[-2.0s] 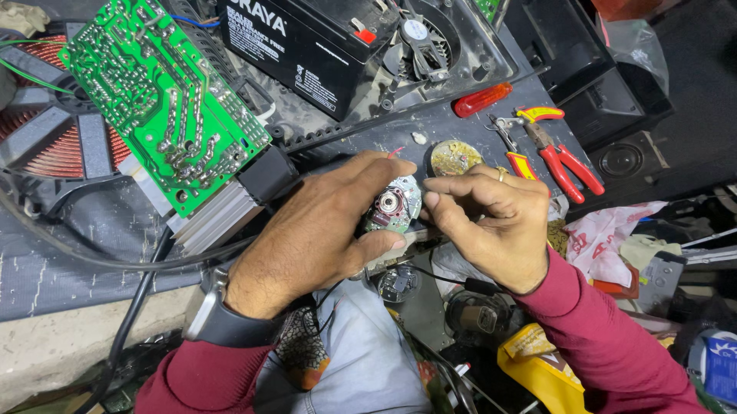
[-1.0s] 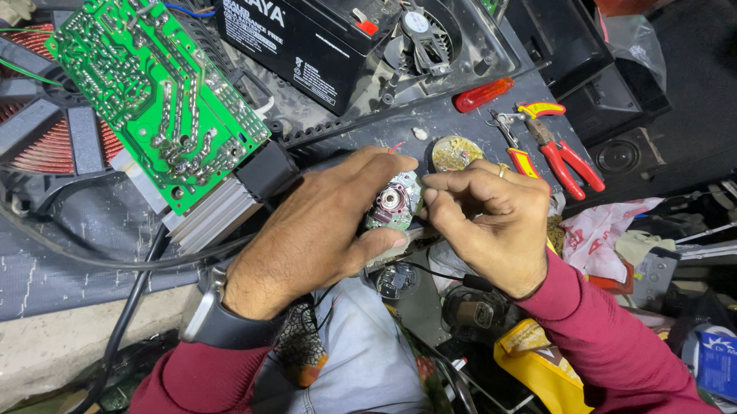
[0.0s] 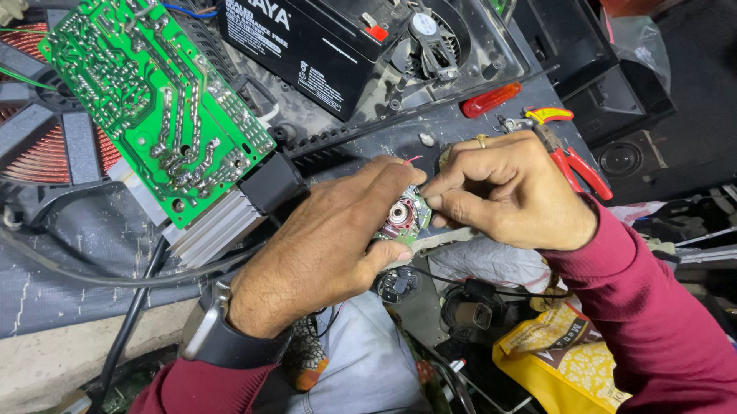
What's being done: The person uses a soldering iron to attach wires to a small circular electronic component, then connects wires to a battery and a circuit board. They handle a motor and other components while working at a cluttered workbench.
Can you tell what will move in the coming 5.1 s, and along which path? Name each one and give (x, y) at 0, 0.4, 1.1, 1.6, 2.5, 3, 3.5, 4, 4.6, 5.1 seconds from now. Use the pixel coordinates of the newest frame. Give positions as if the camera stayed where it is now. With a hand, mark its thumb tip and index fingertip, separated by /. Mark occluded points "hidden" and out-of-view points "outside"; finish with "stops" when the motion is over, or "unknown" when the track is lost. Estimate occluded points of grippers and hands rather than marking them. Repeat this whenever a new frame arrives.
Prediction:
small thin metal tool: (421, 195) (448, 176) (431, 193) (427, 196) (427, 194) (429, 194) (452, 188) (432, 200) stops
right hand: (440, 198)/(433, 203) (462, 180)/(451, 160) (452, 203)/(447, 190) (447, 202)/(440, 195) (453, 200)/(445, 197) (455, 204)/(448, 198) (466, 196)/(462, 177) (447, 206)/(451, 201) (444, 208)/(451, 209) (439, 207)/(446, 208)

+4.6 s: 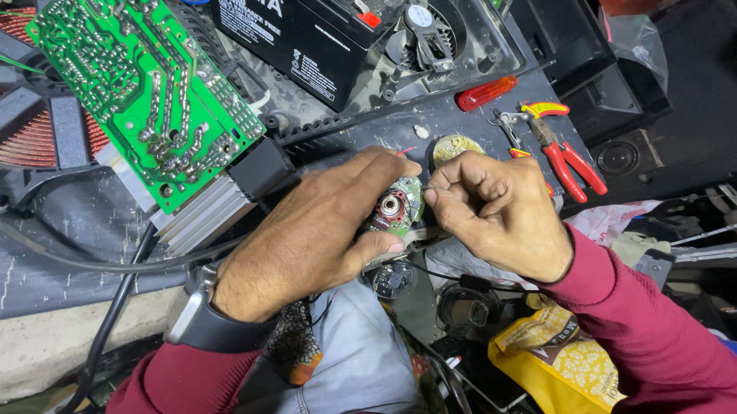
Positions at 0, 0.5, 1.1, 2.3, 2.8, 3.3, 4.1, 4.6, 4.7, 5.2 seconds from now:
small round motor with green circuit board: (395, 206) (393, 207) (393, 206) (398, 219) (398, 218) (392, 215) (397, 222) stops
yellow soldering iron: (545, 253) (545, 253) (545, 253) (688, 339) (629, 211) (668, 304) (536, 359) (534, 354) (535, 355) (513, 353)
small thin metal tool: (424, 189) (421, 187) (482, 132) hidden hidden hidden hidden hidden hidden hidden
left hand: (402, 247)/(407, 169) (397, 249)/(406, 168) (397, 246)/(405, 162) (403, 259)/(414, 173) (403, 260)/(413, 171) (399, 256)/(404, 170) (404, 255)/(393, 178) (409, 254)/(395, 168) (411, 251)/(393, 170) (412, 252)/(381, 170)
right hand: (435, 198)/(443, 199) (430, 196)/(437, 198) (500, 141)/(499, 134) (699, 350)/(681, 344) (612, 188)/(603, 204) (657, 277)/(652, 279) (505, 343)/(529, 335) (502, 337)/(529, 334) (500, 334)/(527, 334) (475, 335)/(506, 335)

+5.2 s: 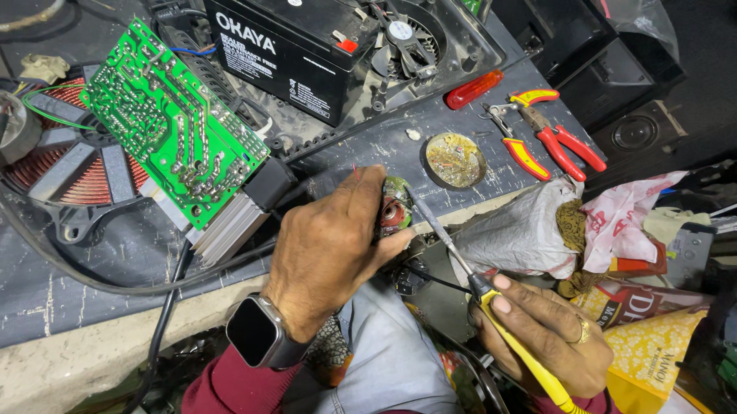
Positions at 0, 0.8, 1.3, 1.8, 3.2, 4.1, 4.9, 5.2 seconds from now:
yellow soldering iron: (492, 304) (464, 303) (463, 298) (466, 296) (481, 302) (578, 279) (519, 286) (518, 287)
right hand: (479, 304)/(503, 299) (453, 306)/(475, 296) (453, 299)/(467, 291) (454, 300)/(469, 292) (475, 306)/(498, 296) (561, 291)/(586, 281) (518, 285)/(537, 273) (520, 290)/(540, 273)

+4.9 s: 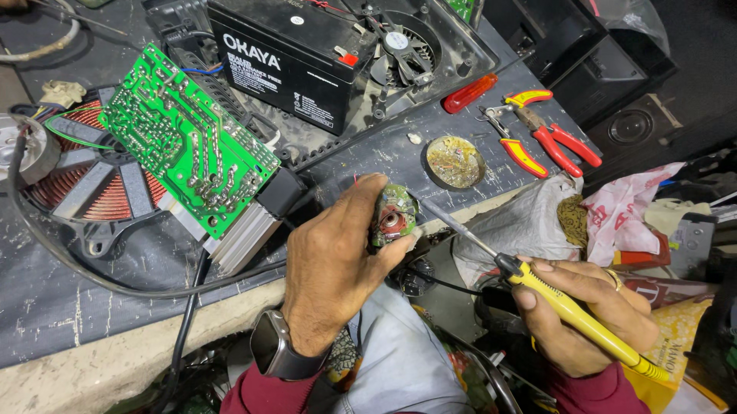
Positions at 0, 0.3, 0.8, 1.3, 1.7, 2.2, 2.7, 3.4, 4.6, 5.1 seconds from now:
yellow soldering iron: (526, 278) (526, 279) (542, 267) (565, 210) (564, 186) (580, 217) (587, 232) (556, 215) stops
small thin metal tool: hidden hidden hidden hidden hidden hidden hidden (484, 128) (414, 181) (411, 188)
left hand: (410, 238)/(379, 176) (411, 239)/(379, 177) (410, 241)/(383, 175) (408, 242)/(389, 176) (399, 250)/(392, 174) (399, 244)/(387, 167) (409, 236)/(389, 164) (405, 242)/(383, 165) stops
right hand: (526, 278)/(544, 265) (528, 283)/(547, 265) (537, 275)/(555, 254) (572, 225)/(570, 189) (575, 211)/(557, 181) unknown

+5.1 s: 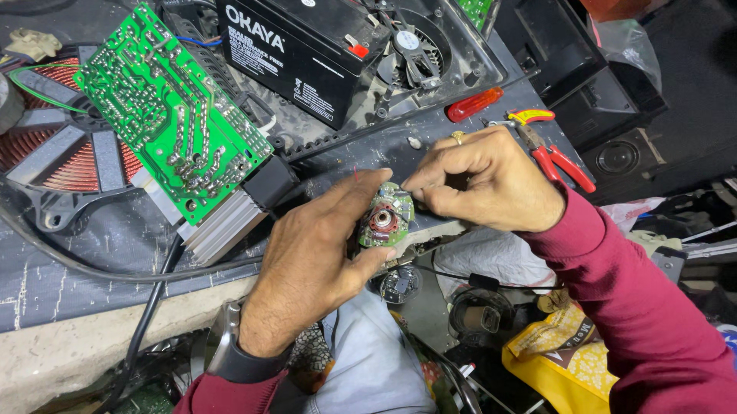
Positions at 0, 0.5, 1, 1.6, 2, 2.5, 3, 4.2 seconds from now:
small round motor with green circuit board: (385, 217) (387, 216) (389, 218) (389, 220) (389, 215) (427, 230) (392, 217) (376, 226)
small thin metal tool: (404, 192) (421, 186) (415, 191) (414, 195) (429, 173) (533, 212) hidden hidden
left hand: (389, 251)/(380, 168) (390, 255)/(385, 169) (390, 255)/(387, 170) (387, 256)/(389, 171) (390, 256)/(383, 170) (423, 248)/(457, 216) (403, 252)/(381, 157) (366, 238)/(359, 223)
right hand: (427, 191)/(411, 186) (445, 184)/(433, 176) (440, 194)/(419, 183) (444, 194)/(425, 195) (446, 187)/(437, 174) (540, 202)/(552, 193) (520, 160)/(521, 146) (390, 235)/(392, 196)

